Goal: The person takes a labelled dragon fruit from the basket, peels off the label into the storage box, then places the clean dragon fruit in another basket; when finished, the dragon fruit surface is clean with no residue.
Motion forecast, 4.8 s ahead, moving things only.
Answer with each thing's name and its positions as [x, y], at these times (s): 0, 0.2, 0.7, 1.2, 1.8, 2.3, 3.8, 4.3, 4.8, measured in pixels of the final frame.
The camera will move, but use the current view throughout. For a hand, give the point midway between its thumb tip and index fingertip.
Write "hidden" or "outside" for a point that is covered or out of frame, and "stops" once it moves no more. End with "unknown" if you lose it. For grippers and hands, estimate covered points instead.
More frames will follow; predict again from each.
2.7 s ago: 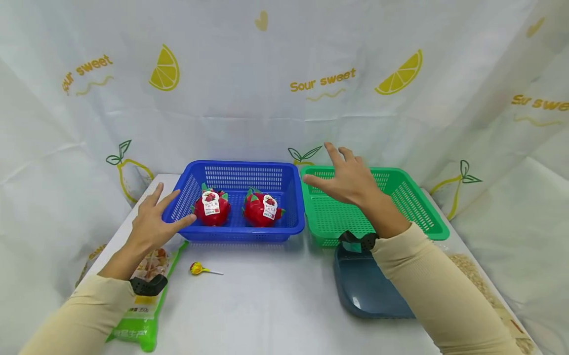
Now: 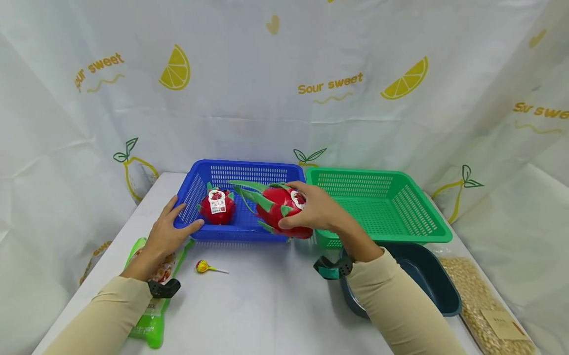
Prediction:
red dragon fruit: [283, 210] [289, 234] [288, 266] [286, 277] [286, 278] [289, 281] stops
white fruit label: [299, 199] [306, 225] [306, 259] [300, 269] [292, 271] [295, 275] [362, 279] stops
left hand: [197, 211] [197, 212] [200, 208] [277, 263] [293, 276] [293, 279] stops
right hand: [287, 203] [294, 229] [296, 266] [292, 278] [287, 273] [286, 265] [373, 275] [372, 269] [433, 219]

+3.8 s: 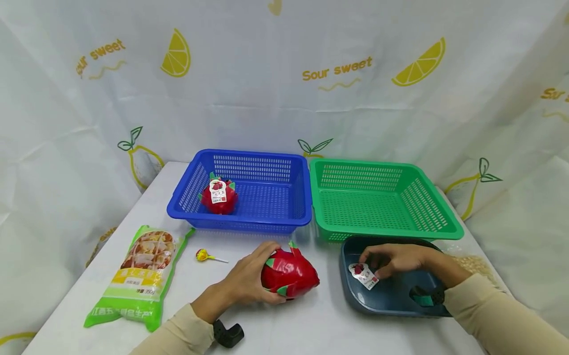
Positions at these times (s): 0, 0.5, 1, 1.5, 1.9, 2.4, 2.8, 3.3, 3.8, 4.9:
red dragon fruit: [288, 273] [288, 274] [289, 274] [295, 270] [328, 230] [387, 191] [400, 213] [395, 204] stops
left hand: [290, 273] [289, 274] [290, 275] [296, 268] [328, 224] [386, 181] [410, 201] [397, 171] [338, 153] [221, 186]
right hand: [375, 272] [374, 265] [441, 215] [455, 221] [455, 226] stops

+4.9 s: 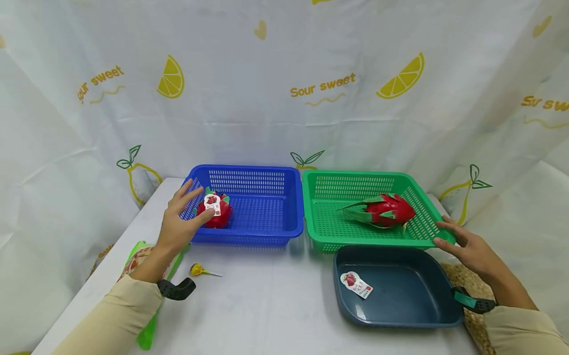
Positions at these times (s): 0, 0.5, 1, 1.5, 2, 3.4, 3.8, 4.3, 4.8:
red dragon fruit: [214, 211] [214, 211] [214, 211] [214, 211] [214, 211] [243, 196] [262, 247] [272, 282] [275, 278]
white fruit label: [212, 204] [212, 204] [212, 204] [212, 204] [212, 204] [250, 187] [273, 244] [278, 280] [282, 272]
left hand: [213, 199] [187, 210] [184, 217] stops
right hand: [446, 233] [446, 225] [348, 177] [262, 177] [227, 188] [255, 190] [277, 244] [286, 280] [292, 275]

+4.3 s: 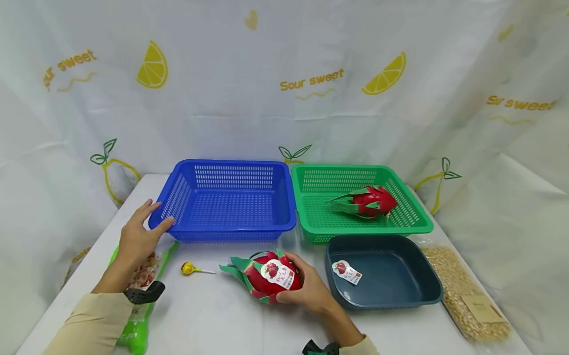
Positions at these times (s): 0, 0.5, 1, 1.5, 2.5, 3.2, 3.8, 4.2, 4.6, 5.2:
red dragon fruit: [271, 276] [274, 272] [275, 273] [273, 274] [272, 273] [273, 274] [274, 274] [287, 262] [340, 187] [336, 211]
white fruit label: [277, 274] [280, 266] [279, 265] [278, 265] [342, 245] [373, 268] stops
left hand: [169, 209] [254, 256] [274, 273] [273, 273] [274, 273] [275, 274] [276, 275] [289, 260] [341, 183] [345, 203]
right hand: [284, 273] [290, 268] [290, 266] [275, 254] [349, 237] [381, 267] [432, 214] [427, 223] stops

